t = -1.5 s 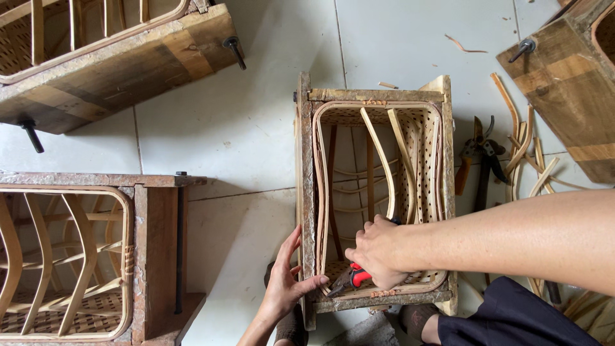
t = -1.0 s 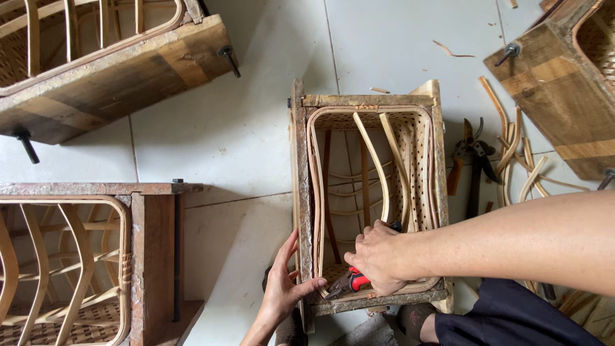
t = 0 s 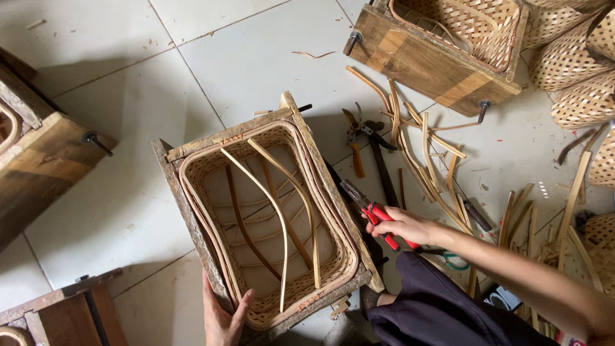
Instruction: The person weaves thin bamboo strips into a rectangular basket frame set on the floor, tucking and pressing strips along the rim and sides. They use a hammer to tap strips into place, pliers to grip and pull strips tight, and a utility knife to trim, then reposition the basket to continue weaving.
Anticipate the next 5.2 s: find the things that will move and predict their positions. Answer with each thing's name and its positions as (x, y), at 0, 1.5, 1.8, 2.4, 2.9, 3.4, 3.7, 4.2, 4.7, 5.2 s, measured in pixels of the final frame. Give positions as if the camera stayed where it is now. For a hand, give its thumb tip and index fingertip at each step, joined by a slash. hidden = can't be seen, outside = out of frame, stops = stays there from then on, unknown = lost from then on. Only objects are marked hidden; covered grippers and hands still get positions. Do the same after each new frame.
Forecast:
woven basket in wooden mold: (267, 219) (258, 218) (230, 186) (223, 189) (225, 186) (258, 215) (265, 221) (266, 230) stops
red-handled pliers: (375, 213) (377, 199) stops
left hand: (251, 291)/(205, 268) (208, 296)/(211, 282) (126, 273)/(92, 256) (220, 283)/(165, 281) (201, 266)/(156, 248) (189, 263)/(150, 227) (244, 173)/(246, 163) (251, 180)/(256, 175) (277, 173)/(248, 156) (277, 168)/(250, 155)
right hand: (376, 227)/(369, 223) (301, 108)/(290, 101) (332, 124)/(319, 104) (346, 155)/(341, 130) (344, 147)/(333, 138) (373, 231)/(370, 220) (287, 163)/(277, 140) (284, 170)/(272, 141) (285, 166)/(277, 141) (285, 165)/(280, 143)

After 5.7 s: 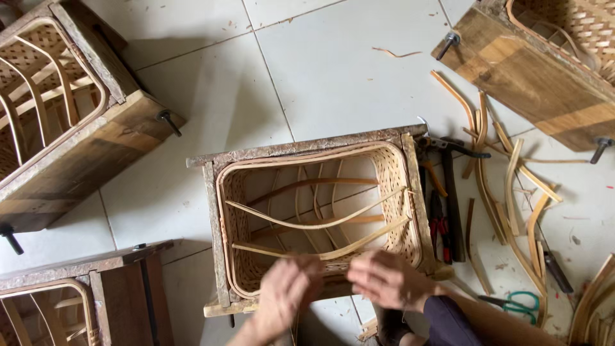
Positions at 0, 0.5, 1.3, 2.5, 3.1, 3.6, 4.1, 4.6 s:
woven basket in wooden mold: (317, 219) (319, 216) (324, 215) (290, 213) (298, 212) (306, 204) (325, 197) (340, 196)
red-handled pliers: (439, 226) (439, 226) (439, 226) (439, 226) (438, 224) (435, 229) (417, 251) (264, 251)
left hand: (314, 274)/(319, 252) (320, 288)/(324, 257) (327, 291)/(331, 265) (236, 251)/(215, 227) (212, 257)/(195, 235) (226, 243)/(208, 222) (245, 232)/(231, 210) (256, 228)/(241, 208)
right hand: (348, 288)/(345, 272) (362, 293)/(350, 256) (368, 291)/(357, 265) (439, 205)/(439, 195) (414, 219)/(427, 210) (417, 215)/(436, 209) (416, 222)/(399, 199) (312, 227)/(306, 220)

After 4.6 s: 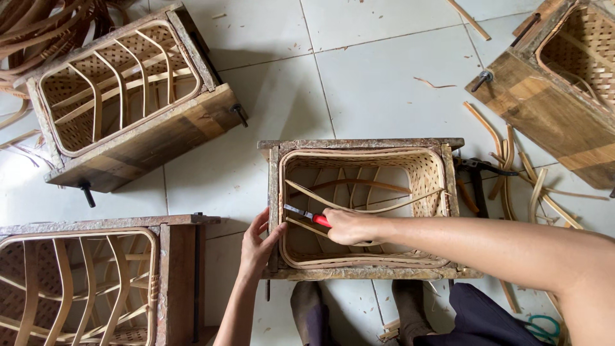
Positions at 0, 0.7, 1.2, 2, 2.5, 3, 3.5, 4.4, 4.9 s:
red-handled pliers: (319, 219) (318, 223) (317, 221) (327, 227) (320, 241) (325, 236) (324, 197) (316, 194) (315, 196)
left hand: (284, 226)/(271, 207) (290, 226)/(275, 207) (290, 227)/(276, 208) (291, 257)/(275, 219) (293, 256)/(277, 219) (288, 251)/(271, 218) (286, 206)/(273, 185) (292, 205)/(278, 185) (291, 207)/(279, 187)
right hand: (338, 232)/(332, 225) (339, 236)/(338, 228) (329, 237)/(337, 229) (345, 244)/(350, 237) (339, 253)/(337, 241) (344, 248)/(343, 240) (330, 216)/(342, 212) stops

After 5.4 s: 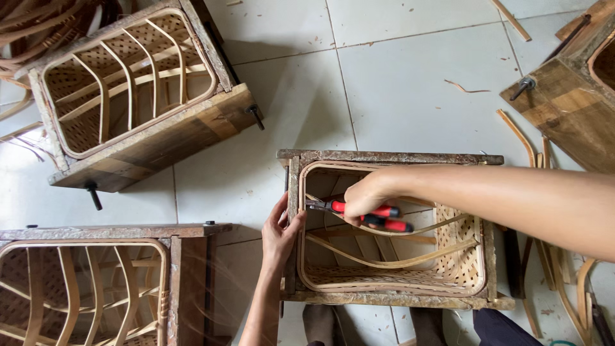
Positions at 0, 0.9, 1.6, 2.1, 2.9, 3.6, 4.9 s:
red-handled pliers: (354, 212) (345, 193) (343, 189) (351, 238) (338, 243) (336, 243) (337, 237)
left hand: (302, 214)/(286, 193) (299, 214)/(282, 196) (302, 215)/(285, 196) (306, 227)/(287, 196) stops
right hand: (358, 223)/(367, 223) (352, 205)/(348, 192) (353, 201)/(351, 193) (354, 246)/(359, 236) (342, 246)/(348, 234) (340, 248)/(348, 233) (333, 243)/(342, 232)

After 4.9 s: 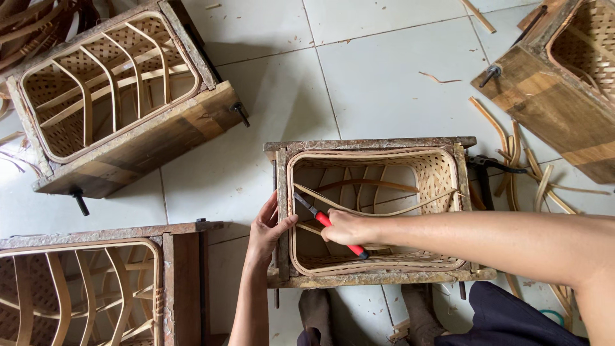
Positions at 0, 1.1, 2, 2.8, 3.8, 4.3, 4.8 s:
woven basket in wooden mold: (375, 211) (378, 211) (328, 217) (296, 197) (320, 224) (330, 224) (337, 215)
red-handled pliers: (327, 222) (323, 212) (485, 224) (474, 243) stops
short pale bamboo strip: (543, 188) (543, 188) (543, 188) (543, 188) (480, 201) (403, 218) (397, 224)
left hand: (296, 219)/(278, 192) (298, 219)/(280, 192) (362, 290)/(364, 255) (312, 228)/(320, 215) (349, 299)/(358, 270) (358, 294)/(364, 269) (358, 185)/(358, 172)
right hand: (325, 237)/(333, 225) (330, 227)/(339, 219) (453, 238)/(464, 231) (461, 226)/(463, 220) (469, 139)/(457, 140) (385, 155)/(373, 166) (382, 167)/(375, 172)

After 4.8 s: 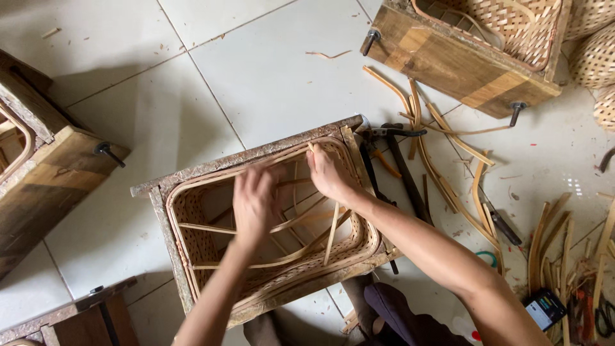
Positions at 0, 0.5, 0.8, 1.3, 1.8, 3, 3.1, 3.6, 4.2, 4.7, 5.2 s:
woven basket in wooden mold: (271, 221) (269, 222) (269, 222) (270, 223) (244, 221) (262, 226) (271, 222) (283, 212) (276, 218) stops
short pale bamboo strip: (335, 210) (340, 206) (341, 208) (338, 209) (322, 218) (332, 215) stops
long curved bamboo strip: (466, 213) (466, 213) (466, 213) (466, 213) (466, 213) (449, 197) (448, 194) (456, 138) (307, 206) (310, 206) (316, 211)
left hand: (285, 183)/(280, 171) (281, 157)/(279, 149) (281, 155)/(279, 147) (281, 155)/(280, 149) (256, 164)/(258, 156) (287, 297)/(275, 276) (294, 291)/(281, 267) (305, 283)/(292, 257) (308, 290)/(296, 265) (272, 242)/(275, 231) (261, 167)/(268, 158)
right hand: (312, 154)/(309, 160) (314, 162)/(315, 156) (316, 165)/(315, 154) (314, 169)/(314, 174) (294, 171)/(292, 162) (432, 180)/(435, 176) (433, 180)/(437, 174) (437, 124)/(444, 122) (289, 146)/(286, 155) (284, 154)/(284, 163) (293, 170)/(292, 156)

